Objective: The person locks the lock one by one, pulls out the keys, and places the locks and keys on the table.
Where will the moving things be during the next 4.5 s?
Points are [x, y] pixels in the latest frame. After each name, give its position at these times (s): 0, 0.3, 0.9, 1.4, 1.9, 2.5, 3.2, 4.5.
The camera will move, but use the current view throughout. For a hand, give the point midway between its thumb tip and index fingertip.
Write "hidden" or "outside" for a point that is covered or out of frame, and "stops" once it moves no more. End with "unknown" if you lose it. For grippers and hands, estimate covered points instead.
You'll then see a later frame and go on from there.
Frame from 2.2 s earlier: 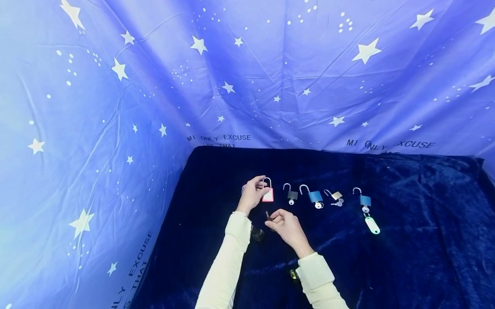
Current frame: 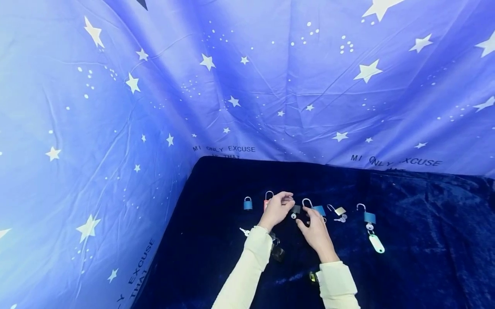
left hand: [300, 199] [301, 200] [301, 204] [302, 206] [304, 208] [301, 211] [303, 210] [300, 197]

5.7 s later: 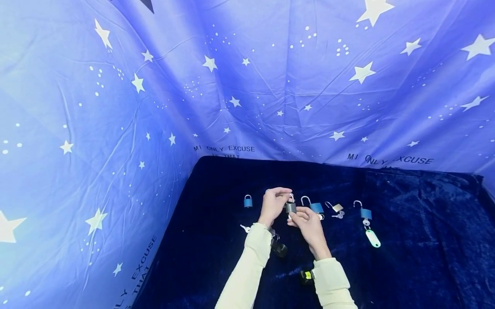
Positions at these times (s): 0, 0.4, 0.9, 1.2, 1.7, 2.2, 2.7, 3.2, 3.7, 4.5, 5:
black padlock: [291, 207] [290, 205] [289, 204] [289, 205] [289, 204] [290, 204] [292, 204] [295, 202] [299, 200] stops
left hand: [298, 193] [296, 192] [297, 191] [298, 193] [298, 192] [298, 191] [300, 192] [303, 191] [308, 189] stops
right hand: [298, 212] [295, 213] [294, 211] [294, 211] [296, 210] [297, 209] [298, 209] [299, 207] [303, 204] stops

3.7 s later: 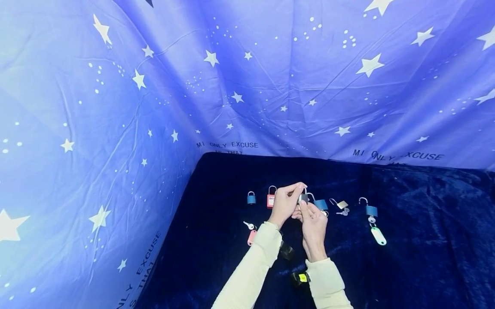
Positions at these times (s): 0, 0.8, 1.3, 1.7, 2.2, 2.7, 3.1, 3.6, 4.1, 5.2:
black padlock: [303, 197] [304, 198] [304, 197] [306, 196] [308, 196] [302, 193] [301, 194] [299, 194] [296, 189] [296, 194]
small round-headed silver key: hidden hidden hidden hidden hidden [300, 202] [300, 203] [297, 203] [296, 204] [298, 215]
left hand: [312, 187] [314, 189] [314, 188] [315, 185] [315, 195] [310, 191] [311, 193] [308, 192] [305, 187] [306, 195]
right hand: [307, 202] [309, 201] [309, 200] [310, 199] [311, 199] [308, 204] [307, 204] [306, 203] [305, 206] [305, 217]

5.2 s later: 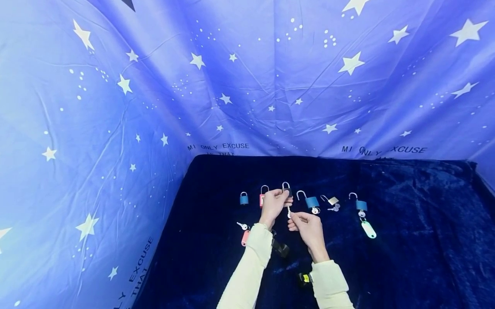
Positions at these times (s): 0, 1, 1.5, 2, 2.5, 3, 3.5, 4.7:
left hand: [296, 193] [294, 197] [291, 193] [290, 194] [289, 191] [290, 190] [297, 189] [316, 201]
right hand: [296, 215] [296, 220] [296, 220] [295, 220] [296, 219] [297, 219] [306, 215] [323, 208]

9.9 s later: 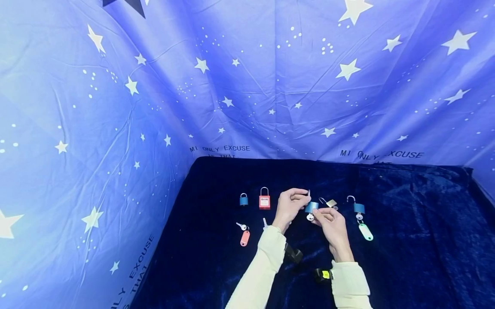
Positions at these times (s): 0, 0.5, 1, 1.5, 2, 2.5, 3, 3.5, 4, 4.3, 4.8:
right hand: [322, 211] [321, 211] [320, 211] [317, 212] [314, 211] stops

